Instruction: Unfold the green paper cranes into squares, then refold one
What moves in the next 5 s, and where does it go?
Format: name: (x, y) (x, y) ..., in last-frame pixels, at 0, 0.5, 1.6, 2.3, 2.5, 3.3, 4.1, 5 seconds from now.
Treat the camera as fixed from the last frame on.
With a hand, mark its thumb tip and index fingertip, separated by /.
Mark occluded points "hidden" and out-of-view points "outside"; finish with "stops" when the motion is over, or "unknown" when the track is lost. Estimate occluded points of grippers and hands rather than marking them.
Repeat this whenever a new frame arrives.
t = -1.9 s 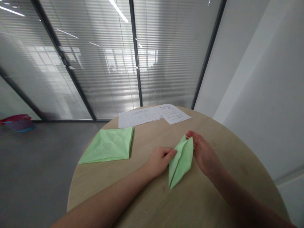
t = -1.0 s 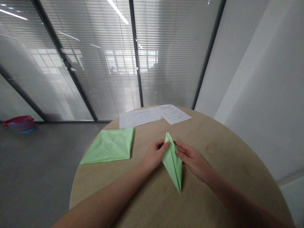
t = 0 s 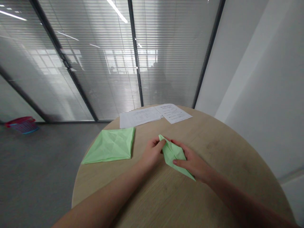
green origami paper crane: (174, 155) (175, 158) (171, 161) (173, 171) (177, 153) (177, 152) (175, 167) (179, 149)
left hand: (167, 141)/(169, 143) (171, 150)/(171, 146) (165, 134)/(165, 142) (169, 140)/(170, 149) (170, 140)/(172, 145) (173, 145)/(171, 155) (166, 135)/(167, 138) (168, 139)/(166, 142)
right hand: (173, 162)/(171, 141) (172, 164)/(169, 143) (173, 154)/(168, 149) (168, 167)/(172, 172) (175, 150)/(173, 154) (174, 149)/(173, 153) (171, 166)/(170, 166) (176, 147)/(175, 149)

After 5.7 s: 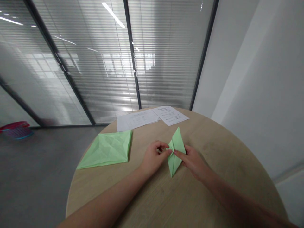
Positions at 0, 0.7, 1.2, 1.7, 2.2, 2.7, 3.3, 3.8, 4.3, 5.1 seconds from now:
green origami paper crane: (176, 151) (174, 152) (173, 153) (168, 147) (169, 149) (169, 150) (172, 151) (174, 151) (174, 154) (173, 161)
left hand: (171, 150)/(168, 150) (173, 151)/(173, 154) (174, 152)/(171, 156) (168, 146)/(167, 152) (169, 147)/(167, 154) (169, 148)/(167, 156) (171, 150)/(171, 155) (173, 149)/(171, 151) (175, 150)/(170, 156) (167, 142)/(167, 147)
right hand: (173, 151)/(172, 152) (171, 152)/(170, 153) (171, 153)/(172, 154) (178, 146)/(175, 144) (178, 148)/(174, 147) (174, 151)/(171, 147) (172, 153)/(170, 145) (173, 150)/(171, 149) (172, 152)/(172, 156) (168, 158)/(171, 162)

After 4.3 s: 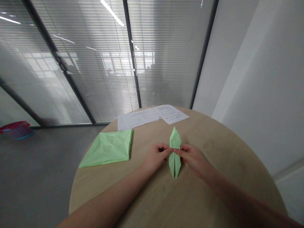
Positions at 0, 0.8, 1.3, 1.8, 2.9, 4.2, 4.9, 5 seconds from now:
green origami paper crane: (175, 152) (174, 159) (174, 164) (174, 159) (173, 151) stops
left hand: (175, 149)/(171, 154) (168, 140)/(168, 145) (173, 148)/(174, 150) (157, 133)/(160, 134) (172, 147)/(168, 142) (175, 149)/(171, 147) (174, 150)/(169, 150) (175, 150)/(169, 150)
right hand: (173, 150)/(173, 154) (169, 156)/(171, 160) (167, 160)/(172, 163) (169, 155)/(174, 160) (174, 150)/(174, 138) (174, 149)/(177, 148) stops

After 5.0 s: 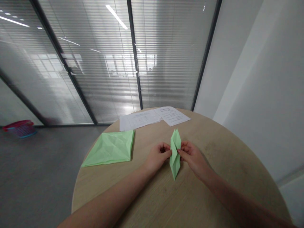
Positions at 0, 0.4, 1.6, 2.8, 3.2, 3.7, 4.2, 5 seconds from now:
left hand: (176, 152)/(171, 152) (177, 150)/(171, 151) (178, 152)/(171, 154) (175, 151)/(173, 152) (174, 150)/(169, 151) (174, 148)/(171, 153) (174, 150)/(172, 152) (174, 149)/(174, 146)
right hand: (176, 150)/(178, 148) (175, 150)/(177, 147) (175, 151)/(176, 150) (174, 151)/(173, 154) (175, 151)/(176, 150) (175, 150)/(174, 153) (176, 149)/(177, 145) (178, 150)/(174, 146)

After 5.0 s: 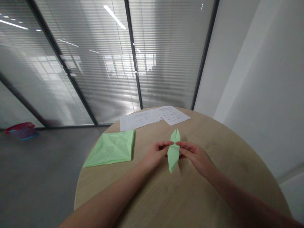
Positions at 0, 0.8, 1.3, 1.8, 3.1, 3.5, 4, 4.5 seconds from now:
green origami paper crane: (174, 149) (175, 151) (176, 150) (176, 145) stops
left hand: (174, 148)/(174, 145) (175, 147)/(169, 146) (172, 148)/(171, 150) (175, 150)/(177, 150) (172, 150)/(174, 147) (173, 148)/(171, 151) (174, 148)/(169, 152) (175, 149)/(171, 141)
right hand: (178, 149)/(174, 145) (177, 148)/(177, 144) (176, 148)/(179, 150) (176, 150)/(173, 149) (176, 151)/(174, 146) (177, 148)/(176, 150) (177, 149)/(177, 144) (176, 149)/(174, 140)

